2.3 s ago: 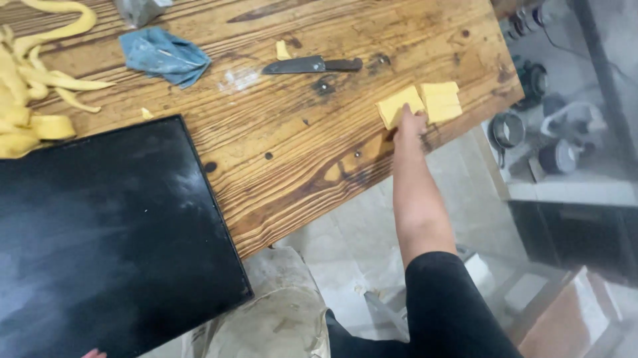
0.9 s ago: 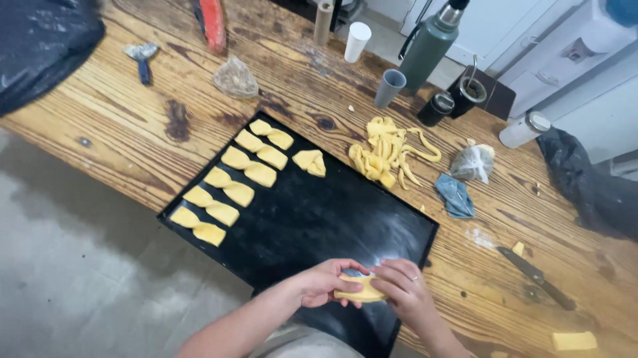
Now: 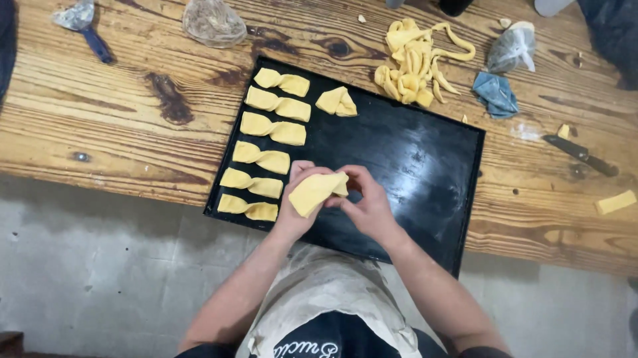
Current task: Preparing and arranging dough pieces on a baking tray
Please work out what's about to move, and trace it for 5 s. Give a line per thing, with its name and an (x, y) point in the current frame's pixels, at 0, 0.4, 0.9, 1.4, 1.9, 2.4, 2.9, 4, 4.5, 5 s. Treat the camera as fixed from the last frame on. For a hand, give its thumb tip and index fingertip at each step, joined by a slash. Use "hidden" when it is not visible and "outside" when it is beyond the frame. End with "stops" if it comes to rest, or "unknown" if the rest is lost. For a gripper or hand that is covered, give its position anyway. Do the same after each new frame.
yellow dough strip: (318, 190) (324, 175) (329, 129) (333, 129) (333, 125) (329, 133) stops
yellow dough strip: (616, 202) (616, 202) (616, 202) (616, 202) (616, 202) (616, 202) (616, 202) (370, 229) (323, 202) (336, 189)
left hand: (336, 196)/(333, 177) (323, 191)/(322, 160) (324, 131)/(319, 119) (324, 133)/(332, 121) (317, 153)/(327, 135) (288, 159)/(291, 150) (323, 231)/(318, 227) (393, 257)/(387, 246) (316, 232)/(306, 214) (307, 252)/(304, 215)
right hand: (330, 202)/(342, 173) (339, 173)/(337, 164) (337, 135)/(339, 127) (343, 139)/(342, 120) (343, 149)/(336, 132) (494, 202)/(510, 196) (600, 208)/(598, 224) (427, 250)/(414, 249) (338, 247)/(320, 228) (320, 217)/(321, 198)

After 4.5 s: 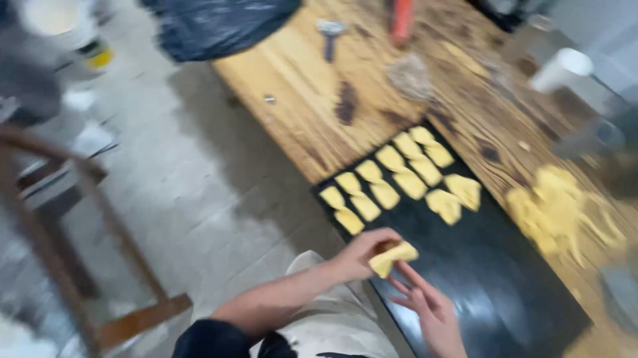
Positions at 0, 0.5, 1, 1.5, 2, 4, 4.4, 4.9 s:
yellow dough strip: (393, 257) (403, 256) (395, 255) (405, 239) (417, 227) hidden hidden (415, 226)
left hand: (400, 265)/(403, 245) (378, 275)/(394, 247) (391, 251)/(398, 229) (412, 230)/(418, 220) (422, 219)/(424, 204) unknown
right hand: (414, 290)/(402, 266) (403, 259)/(414, 245) (402, 256)/(411, 229) (421, 245)/(436, 227) (425, 233)/(448, 225) outside outside outside

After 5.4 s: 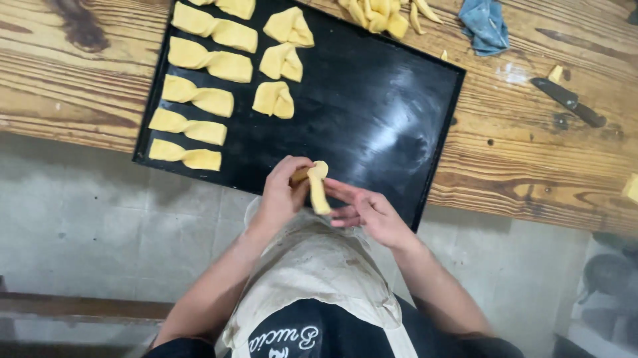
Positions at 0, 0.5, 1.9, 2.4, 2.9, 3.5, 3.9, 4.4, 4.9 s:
yellow dough strip: (317, 182) (283, 169) (264, 136) stops
yellow dough strip: (636, 201) (636, 201) (636, 201) (636, 201) (636, 204) (585, 190) (477, 188) (328, 181) (277, 178)
left hand: (316, 178)/(316, 164) (264, 199)/(283, 156) (233, 132)/(245, 125) unknown
right hand: (352, 186)/(330, 179) (296, 171)/(300, 148) (311, 145)/(306, 134) (601, 220)/(615, 226) (632, 202)/outside (567, 210)/(577, 185) (501, 191)/(496, 183) (329, 212)/(353, 168) (283, 201)/(287, 150)

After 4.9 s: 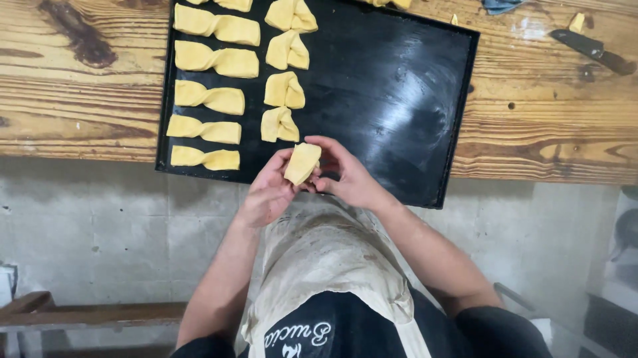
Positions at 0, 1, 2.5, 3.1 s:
yellow dough strip: (303, 163) (272, 159) (317, 162) hidden
left hand: (287, 192)/(302, 151) (268, 162)/(259, 152) (357, 163)/(359, 162) (438, 183)/(435, 176)
right hand: (312, 186)/(307, 134) (282, 162)/(285, 156) (532, 200)/(544, 192) outside

